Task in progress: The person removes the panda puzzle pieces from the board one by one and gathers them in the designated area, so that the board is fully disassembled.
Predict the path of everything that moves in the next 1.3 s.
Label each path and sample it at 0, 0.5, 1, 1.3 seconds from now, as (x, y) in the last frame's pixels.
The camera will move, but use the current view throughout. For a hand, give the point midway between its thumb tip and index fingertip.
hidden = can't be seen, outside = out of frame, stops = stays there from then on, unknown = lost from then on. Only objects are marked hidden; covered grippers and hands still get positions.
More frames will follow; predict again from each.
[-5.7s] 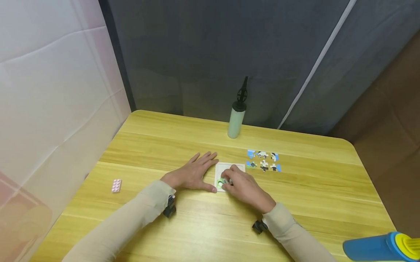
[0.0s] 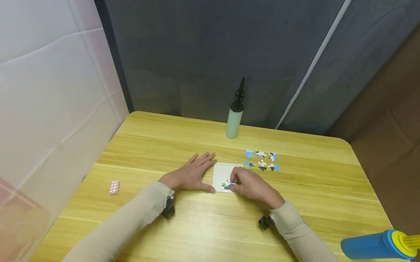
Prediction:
mostly black panda puzzle edge piece: (228, 185) (227, 187) (229, 185) (237, 180)
right hand: (222, 184) (222, 188) (223, 184) (230, 179)

